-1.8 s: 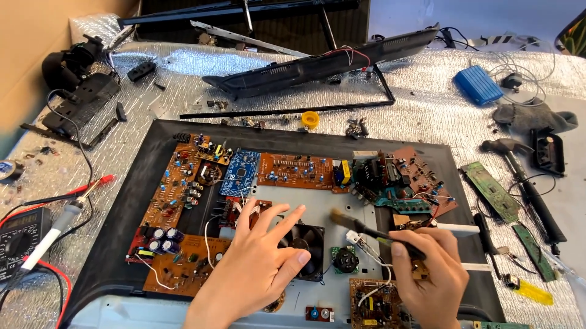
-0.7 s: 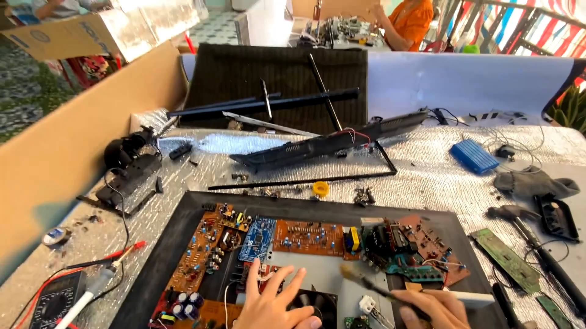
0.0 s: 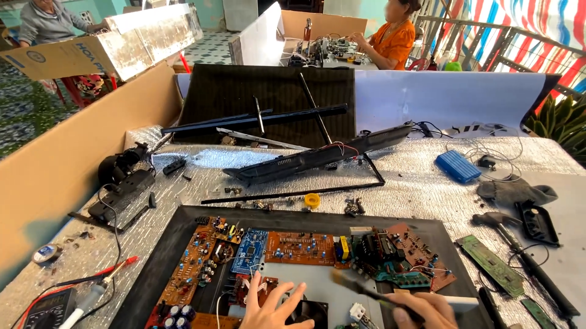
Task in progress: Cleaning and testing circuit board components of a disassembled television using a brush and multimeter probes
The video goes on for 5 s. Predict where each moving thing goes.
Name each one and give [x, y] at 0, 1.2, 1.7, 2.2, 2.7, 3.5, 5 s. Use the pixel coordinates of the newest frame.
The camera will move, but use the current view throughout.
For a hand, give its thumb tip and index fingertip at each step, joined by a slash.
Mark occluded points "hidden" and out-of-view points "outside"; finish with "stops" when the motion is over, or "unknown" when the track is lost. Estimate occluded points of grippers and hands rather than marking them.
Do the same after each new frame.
black-handled paintbrush: [374, 294] [368, 293] [363, 282] [354, 284] [354, 279] [361, 270] [364, 271]
left hand: [312, 320]/[307, 286] outside/[306, 328] outside outside outside outside/[310, 326] outside
right hand: [397, 307]/[389, 293] [375, 288]/[375, 285] [365, 277]/[362, 277] [354, 280]/[349, 277] [356, 274]/[351, 270] [361, 268]/[362, 270] [365, 264]/[369, 267]

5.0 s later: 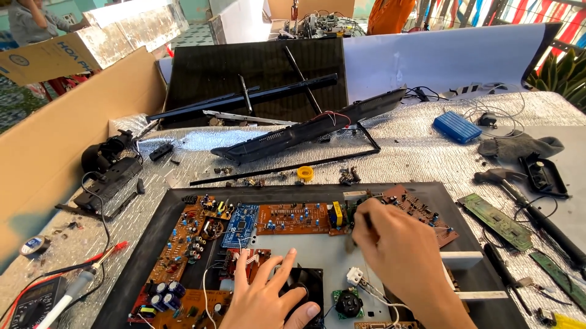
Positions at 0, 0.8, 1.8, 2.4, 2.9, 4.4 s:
black-handled paintbrush: [359, 228] [341, 237] [349, 237] [339, 239] [342, 238] [243, 193]
left hand: [315, 299]/[301, 303] [314, 300]/[309, 309] [311, 300]/[292, 310] [309, 297]/[295, 302] [309, 296]/[291, 308] [315, 302]/[291, 297]
right hand: [359, 221]/[364, 225] [346, 232]/[341, 230] [352, 229]/[351, 231] [340, 235]/[338, 237] [347, 229]/[343, 226] [239, 187]/[238, 190]

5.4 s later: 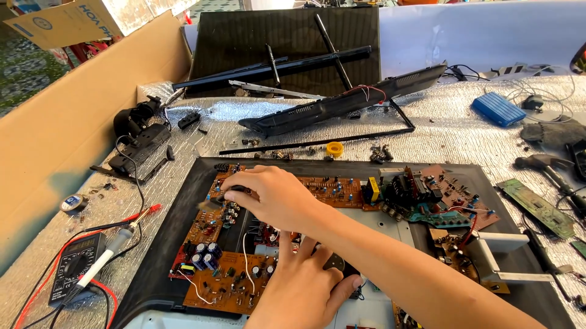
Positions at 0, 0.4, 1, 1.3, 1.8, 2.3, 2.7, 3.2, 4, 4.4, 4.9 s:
black-handled paintbrush: [227, 195] [226, 217] [247, 198] [274, 182] [523, 111] outside outside stops
black-handled screwdriver: [541, 255] [541, 255] [541, 255] [541, 255] [541, 255] [541, 255] [541, 255] [539, 241] [509, 213] [366, 237] [351, 236]
left hand: [359, 282]/[332, 283] [359, 280]/[319, 287] [368, 286]/[324, 282] [365, 287]/[333, 266] [360, 282]/[319, 271] [347, 286]/[317, 276] [359, 292]/[343, 287] [347, 276]/[317, 279] [353, 281]/[336, 261] [357, 299]/[317, 270] [329, 251]/[317, 244]
right hand: [229, 192]/[221, 190] [221, 214]/[218, 217] [245, 191]/[250, 195] [266, 171]/[268, 174] [557, 122]/[547, 107] outside outside [543, 248]/[546, 263] [492, 225]/[511, 202] [364, 247]/[364, 226] [344, 251]/[349, 238]

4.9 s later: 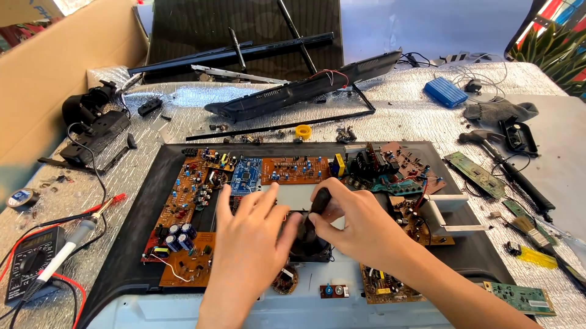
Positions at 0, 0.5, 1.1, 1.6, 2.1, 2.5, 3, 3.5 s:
black-handled screwdriver: [319, 205] [316, 201] [313, 203] stops
left hand: [299, 219]/[288, 215] [285, 204]/[281, 205] stops
right hand: [313, 218]/[317, 206] [310, 212]/[316, 199] [303, 216]/[312, 206] [302, 215]/[306, 204] [302, 215]/[305, 205] [302, 219]/[313, 209] [300, 219]/[310, 211] [303, 215]/[305, 205]

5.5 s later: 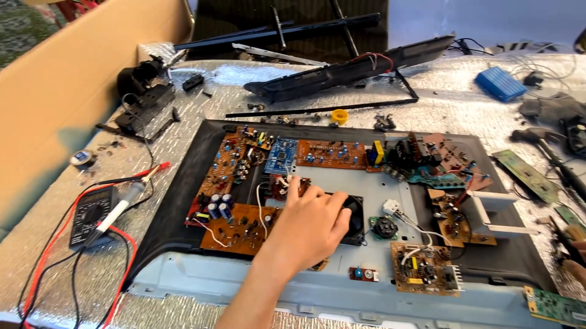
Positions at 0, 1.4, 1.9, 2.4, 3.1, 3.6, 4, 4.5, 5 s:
red multimeter probe: [154, 170] [148, 171] [173, 174] [226, 180] [274, 200] [318, 218] [349, 207] [351, 168] [330, 178]
black multimeter probe: hidden [136, 176] hidden hidden hidden [322, 232] [391, 206] [382, 186] [382, 166]
left hand: [348, 209]/[341, 206] [127, 181]/[131, 178] unknown

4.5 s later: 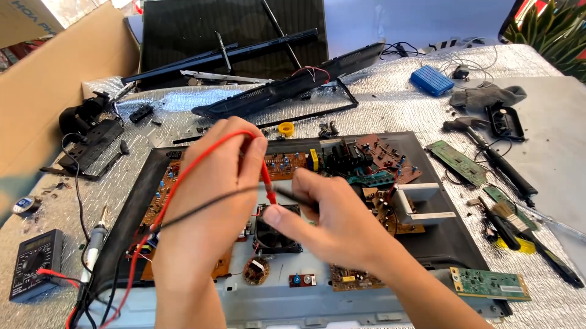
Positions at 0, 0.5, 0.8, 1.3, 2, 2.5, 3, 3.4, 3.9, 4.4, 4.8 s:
red multimeter probe: [267, 183] [262, 190] [280, 179] [281, 178] [283, 188] [271, 194] [288, 188] [291, 189] [258, 187] stops
black multimeter probe: [295, 196] [310, 175] [309, 174] [308, 183] [306, 191] [296, 203] [308, 190] [310, 190] [282, 198] [275, 206] [276, 207]
left hand: [259, 139]/[261, 156] [260, 160]/[263, 171] [279, 165]/[279, 168] [282, 165]/[280, 167] [286, 177]/[279, 179] [274, 181]/[267, 187] [295, 175]/[288, 177] [296, 178]/[288, 179] [261, 173]/[251, 175] [256, 174]/[244, 176] [257, 175]/[246, 178]
right hand: [268, 213]/[307, 213] [292, 191]/[314, 198] [300, 185]/[319, 194] [307, 185]/[300, 185] [303, 197]/[299, 198] [294, 209]/[288, 209] [307, 195]/[302, 196] [310, 197]/[303, 197] [283, 202]/[276, 201] [282, 211]/[272, 204] [284, 212]/[272, 205]

